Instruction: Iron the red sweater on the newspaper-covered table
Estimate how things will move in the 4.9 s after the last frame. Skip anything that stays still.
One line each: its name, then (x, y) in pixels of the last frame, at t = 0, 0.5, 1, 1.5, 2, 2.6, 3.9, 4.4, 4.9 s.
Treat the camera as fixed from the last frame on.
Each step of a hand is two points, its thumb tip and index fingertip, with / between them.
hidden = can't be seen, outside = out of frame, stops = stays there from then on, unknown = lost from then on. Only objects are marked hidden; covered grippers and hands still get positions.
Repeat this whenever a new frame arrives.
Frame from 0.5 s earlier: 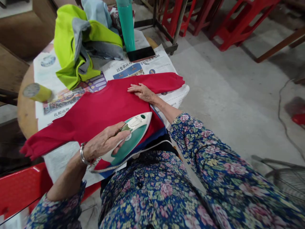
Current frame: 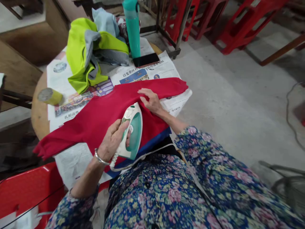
white and green iron: (130, 132) (127, 131) (133, 128) (146, 117) (161, 109) (158, 90) (152, 95) (139, 108) (135, 135)
left hand: (134, 121)/(128, 131) (107, 99)/(110, 101) (115, 95)/(112, 96) (112, 86)/(108, 89) (148, 115)/(150, 103) (146, 124)/(152, 116) (140, 138)/(145, 129) (123, 144)/(118, 131) (117, 150)/(112, 141)
right hand: (140, 98)/(133, 95) (126, 135)/(128, 132) (123, 125)/(133, 127) (139, 115)/(148, 120) (158, 107)/(166, 113) (151, 82)/(158, 83) (152, 96)/(151, 92) (140, 108)/(143, 104) (140, 136)/(139, 130)

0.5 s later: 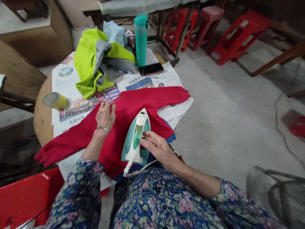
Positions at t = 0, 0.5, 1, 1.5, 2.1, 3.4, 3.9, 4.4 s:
white and green iron: (137, 137) (143, 135) (156, 124) (171, 117) (165, 98) (158, 103) (146, 114) (142, 141)
left hand: (115, 105)/(116, 107) (120, 101)/(117, 101) (118, 92)/(114, 95) (152, 121)/(154, 110) (151, 130)/(156, 122) (145, 144)/(150, 135) (127, 150)/(123, 137) (122, 156)/(117, 147)
right hand: (137, 142)/(137, 138) (135, 133)/(142, 134) (149, 122)/(157, 127) (169, 116)/(175, 121) (157, 90)/(165, 92) (158, 104)/(158, 100) (147, 115)/(151, 111) (147, 142)/(147, 137)

